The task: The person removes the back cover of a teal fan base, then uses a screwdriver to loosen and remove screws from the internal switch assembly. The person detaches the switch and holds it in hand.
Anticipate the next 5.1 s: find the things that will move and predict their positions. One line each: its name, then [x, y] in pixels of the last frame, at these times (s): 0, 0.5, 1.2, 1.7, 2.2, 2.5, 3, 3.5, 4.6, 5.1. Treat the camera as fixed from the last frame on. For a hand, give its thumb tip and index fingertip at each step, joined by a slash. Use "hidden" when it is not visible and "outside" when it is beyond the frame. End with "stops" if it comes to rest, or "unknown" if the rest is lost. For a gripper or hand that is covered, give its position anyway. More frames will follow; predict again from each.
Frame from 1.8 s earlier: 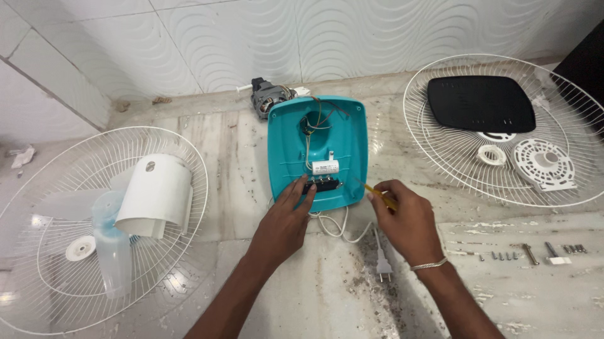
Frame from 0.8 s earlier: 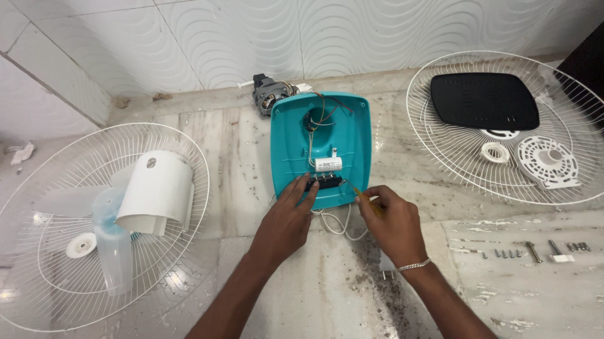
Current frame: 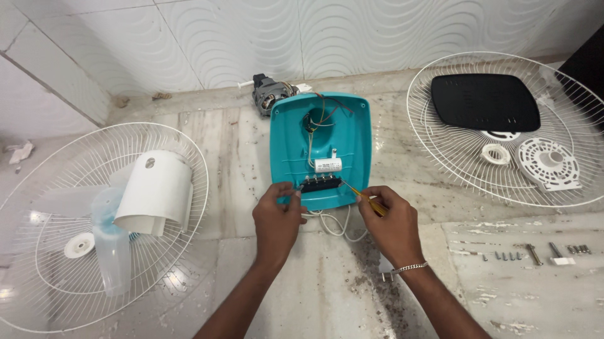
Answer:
left hand: [297, 194]/[292, 184] [295, 193]/[293, 186] [302, 197]/[299, 179] [300, 202]/[304, 177] [299, 202]/[303, 176] [299, 203]/[303, 175] [300, 203]/[304, 175] stops
right hand: [361, 198]/[365, 194] [365, 199]/[368, 194] [365, 205]/[368, 199] [359, 201]/[365, 197] [358, 202]/[357, 189] [363, 195]/[369, 196] [366, 197]/[356, 207] [362, 199]/[363, 193] [362, 203]/[361, 191] [363, 204]/[373, 189]

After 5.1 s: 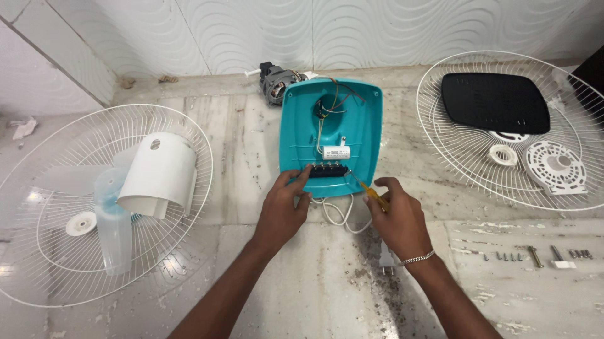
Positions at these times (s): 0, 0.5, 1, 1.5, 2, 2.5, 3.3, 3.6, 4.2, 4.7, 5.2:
right hand: [368, 198]/[378, 184] [380, 193]/[378, 188] [379, 191]/[374, 190] [368, 196]/[369, 193] [374, 192]/[374, 182] [375, 191]/[380, 185] [372, 194]/[376, 185] [370, 194]/[375, 184] [367, 193]/[374, 186] [370, 194]/[370, 184] [371, 195]/[378, 182]

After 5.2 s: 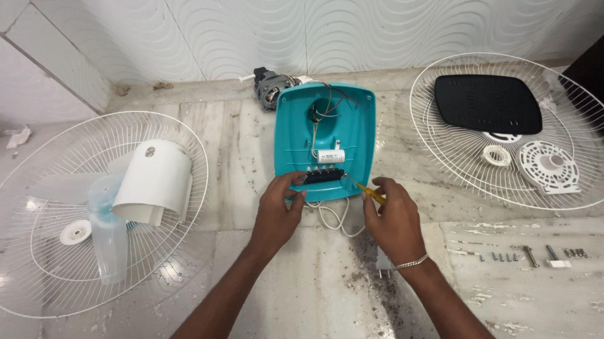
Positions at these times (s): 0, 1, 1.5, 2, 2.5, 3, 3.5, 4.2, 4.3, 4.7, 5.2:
right hand: [367, 197]/[374, 184] [367, 193]/[369, 194] [367, 198]/[366, 185] [364, 197]/[371, 186] [366, 195]/[370, 197] [366, 197]/[368, 189] [367, 193]/[371, 188] [365, 194]/[368, 193] [365, 193]/[369, 193] [363, 195]/[367, 196] [364, 198]/[367, 184]

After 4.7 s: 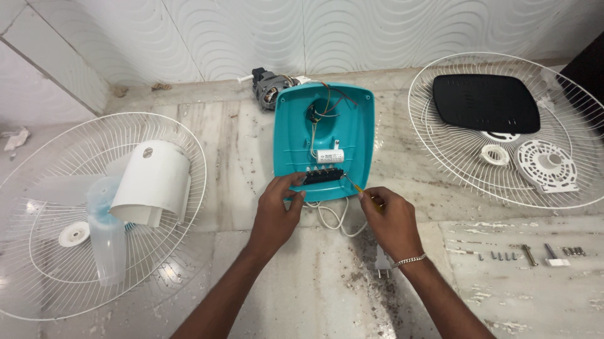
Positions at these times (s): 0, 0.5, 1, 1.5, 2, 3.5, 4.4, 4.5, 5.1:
right hand: [362, 195]/[366, 196] [364, 198]/[366, 184] [362, 199]/[366, 193] [359, 197]/[367, 192] [359, 195]/[368, 197] [367, 194]/[369, 197] [364, 199]/[365, 188] [363, 198]/[365, 186] [367, 192]/[373, 196]

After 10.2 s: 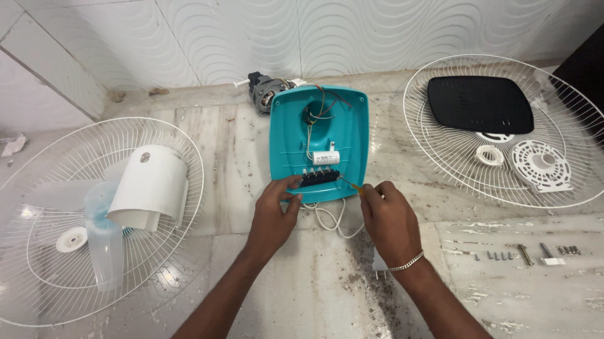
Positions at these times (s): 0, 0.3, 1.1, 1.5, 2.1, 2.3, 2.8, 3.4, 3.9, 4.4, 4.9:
yellow-handled screwdriver: [361, 190] [356, 196] [411, 186] [402, 190] [404, 199] stops
small silver screw: [341, 176] [341, 176] [341, 176] [341, 176] [338, 177] [336, 177] [338, 178] [337, 177] [365, 188] [441, 213] [485, 211]
right hand: [364, 197]/[365, 189] [366, 202]/[358, 190] [406, 198]/[418, 191] [400, 194]/[414, 189] [340, 181]/[346, 182] [336, 178]/[342, 182] [339, 179]/[343, 181] [339, 187]/[341, 180] [367, 195]/[370, 189] [445, 216]/[447, 211] [488, 215]/[491, 207]

